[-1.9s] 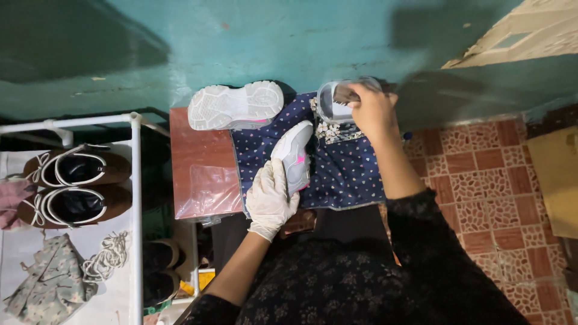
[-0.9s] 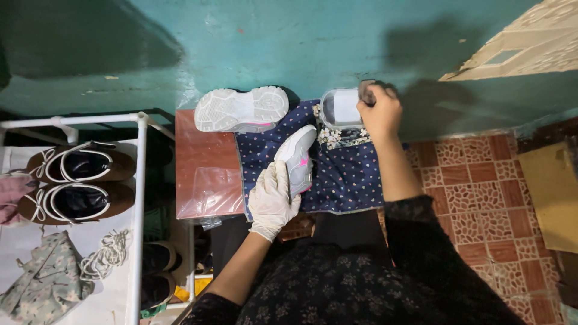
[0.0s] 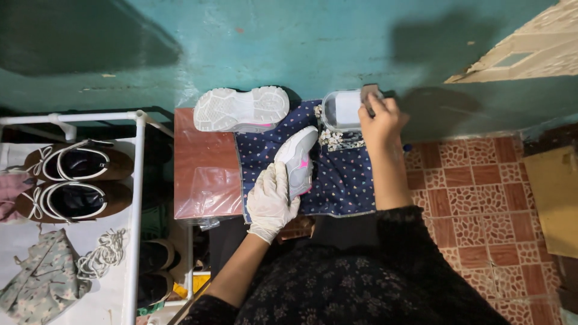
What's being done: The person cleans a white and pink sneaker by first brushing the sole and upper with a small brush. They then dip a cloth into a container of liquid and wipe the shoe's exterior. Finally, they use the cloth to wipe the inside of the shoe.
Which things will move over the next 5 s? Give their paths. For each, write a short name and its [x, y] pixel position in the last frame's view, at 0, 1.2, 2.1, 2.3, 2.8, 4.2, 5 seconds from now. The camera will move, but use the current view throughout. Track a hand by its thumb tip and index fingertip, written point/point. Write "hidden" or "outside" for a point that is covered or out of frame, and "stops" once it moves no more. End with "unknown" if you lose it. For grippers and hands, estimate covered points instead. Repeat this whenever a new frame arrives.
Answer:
grey, white and pink sneaker: [296, 163] [296, 162] [297, 164] [297, 164] [282, 170] [285, 168] [291, 168]
small brown scrub brush: [371, 99] [370, 100] [367, 129] [365, 133] [286, 178] [305, 162] [314, 174]
left hand: [294, 196]/[280, 163] [293, 193]/[280, 161] [294, 196]/[281, 164] [294, 198]/[280, 163] [276, 222]/[260, 170] [281, 220]/[269, 165] [284, 221]/[270, 166]
right hand: [364, 107]/[369, 95] [362, 107]/[369, 96] [373, 124]/[386, 113] [369, 128]/[382, 116] [286, 187]/[267, 187] [293, 171]/[297, 166] [298, 182]/[300, 173]

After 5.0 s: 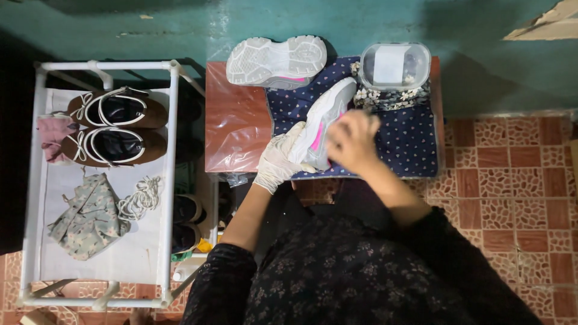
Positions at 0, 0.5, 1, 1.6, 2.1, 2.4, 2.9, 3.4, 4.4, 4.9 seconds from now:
small brown scrub brush: [348, 132] [330, 141] [313, 141] [318, 147] [320, 151] [330, 145] [331, 146] [345, 122] [340, 118] [338, 132]
left hand: [313, 177]/[302, 122] [313, 176]/[301, 120] [313, 175]/[301, 120] [312, 172]/[303, 120] [311, 168]/[303, 122] [307, 162]/[301, 124] [314, 172]/[303, 114] stops
right hand: [330, 139]/[333, 130] [311, 139]/[322, 153] [293, 167]/[296, 162] [299, 170]/[301, 168] [302, 175]/[301, 169] [306, 168]/[308, 159] [306, 171]/[307, 160] [324, 134]/[326, 126] [317, 130]/[322, 116] [313, 147]/[315, 135]

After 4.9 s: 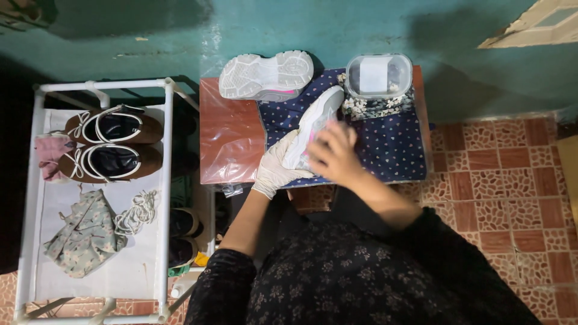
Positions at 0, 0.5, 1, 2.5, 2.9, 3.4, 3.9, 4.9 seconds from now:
small brown scrub brush: [329, 141] [333, 107] [340, 94] [318, 159] [319, 156] [335, 135] [340, 143] [318, 169]
left hand: [308, 181]/[294, 131] [310, 181]/[297, 131] [308, 178]/[295, 130] [271, 136]/[289, 137] [263, 140]/[282, 142] [267, 144]/[287, 156] [312, 172]/[303, 156] [301, 152]/[292, 146]
right hand: [305, 156]/[307, 144] [312, 113]/[315, 106] [319, 96]/[324, 84] [298, 179]/[302, 160] [297, 166]/[305, 156] [317, 144]/[326, 132] [325, 149]/[335, 136] [301, 190]/[310, 186]

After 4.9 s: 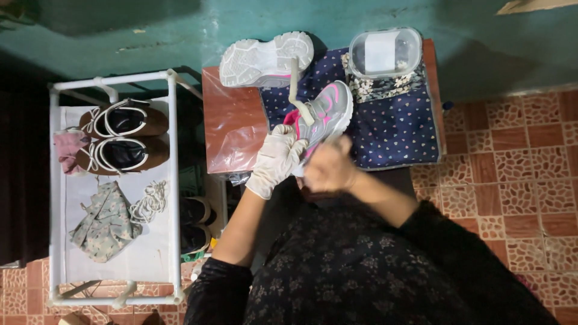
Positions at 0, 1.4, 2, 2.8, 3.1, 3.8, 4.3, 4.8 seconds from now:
grey, white and pink sneaker: [320, 122] [332, 134] [330, 135] [332, 132] [333, 130] [331, 128] [329, 126] [325, 140]
small brown scrub brush: [325, 158] [358, 92] [353, 100] [348, 86] [360, 88] [352, 126] [382, 117] [348, 137]
left hand: [305, 141]/[296, 136] [319, 155]/[316, 151] [325, 157]/[322, 152] [325, 156]/[321, 152] [325, 156]/[321, 152] [325, 155]/[321, 149] [318, 156]/[312, 143] [325, 150]/[319, 147]
right hand: [308, 180]/[317, 175] [331, 99]/[339, 85] [344, 104]/[335, 86] [348, 100]/[334, 94] [351, 98]/[345, 90] [349, 130]/[353, 111] [377, 121]/[388, 101] [345, 138]/[351, 118]

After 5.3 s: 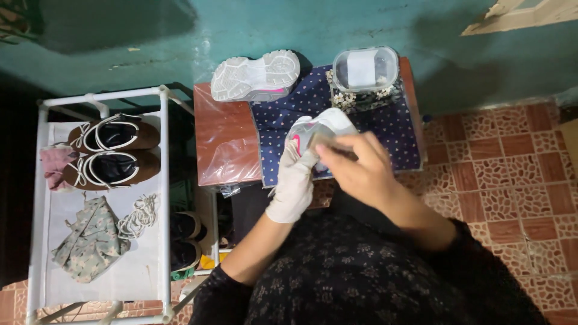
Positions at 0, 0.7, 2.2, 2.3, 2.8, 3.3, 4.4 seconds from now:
grey, white and pink sneaker: [319, 137] [326, 147] [290, 164] [292, 168] [298, 167] [298, 166] [299, 171]
small brown scrub brush: [327, 144] [360, 96] [313, 144] [306, 154] [400, 122] [345, 106] [313, 90]
left hand: [323, 143]/[310, 128] [333, 161]/[319, 147] [296, 127]/[295, 134] [298, 125]/[299, 132] [297, 133]/[302, 140] [298, 135]/[302, 142] [301, 141]/[304, 148]
right hand: [349, 134]/[355, 117] [352, 111]/[348, 100] [313, 152]/[311, 145] [308, 159]/[305, 155] [402, 131]/[412, 109] [351, 120]/[361, 104] [388, 73]/[394, 69]

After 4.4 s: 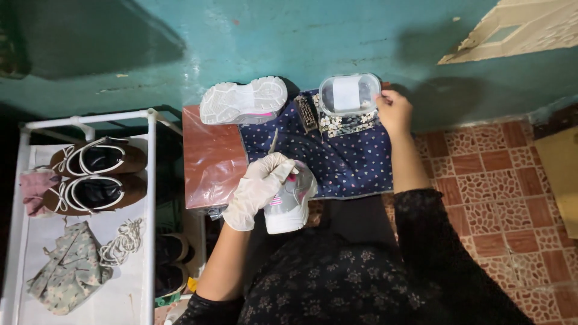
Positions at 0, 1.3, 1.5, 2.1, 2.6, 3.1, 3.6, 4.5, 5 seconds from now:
grey, white and pink sneaker: [291, 195] [290, 205] [290, 207] [286, 205] [289, 196] [288, 193] [289, 193] [288, 186] [256, 166]
clear plastic container: [350, 94] [243, 132] [221, 153] [218, 166] [218, 166] [218, 166] [218, 166] [218, 166] hidden
dark floral cloth: [349, 121] [349, 121] [349, 121] [349, 121] [345, 110] [347, 110] [377, 97] [374, 136] [359, 148]
left hand: [293, 165]/[296, 172] [298, 175]/[300, 181] [298, 173]/[301, 180] [292, 174]/[295, 179] [294, 164]/[298, 171] [291, 161]/[294, 168] [293, 161]/[297, 167] [281, 148]/[284, 156] [212, 123]/[218, 132]
right hand: [376, 95]/[381, 92] [277, 117]/[275, 107] [247, 132]/[244, 123] [254, 128]/[251, 118] [354, 101]/[368, 87] [357, 100]/[372, 90] [392, 87]/[405, 82] [344, 160]/[336, 146] [287, 191]/[287, 170]

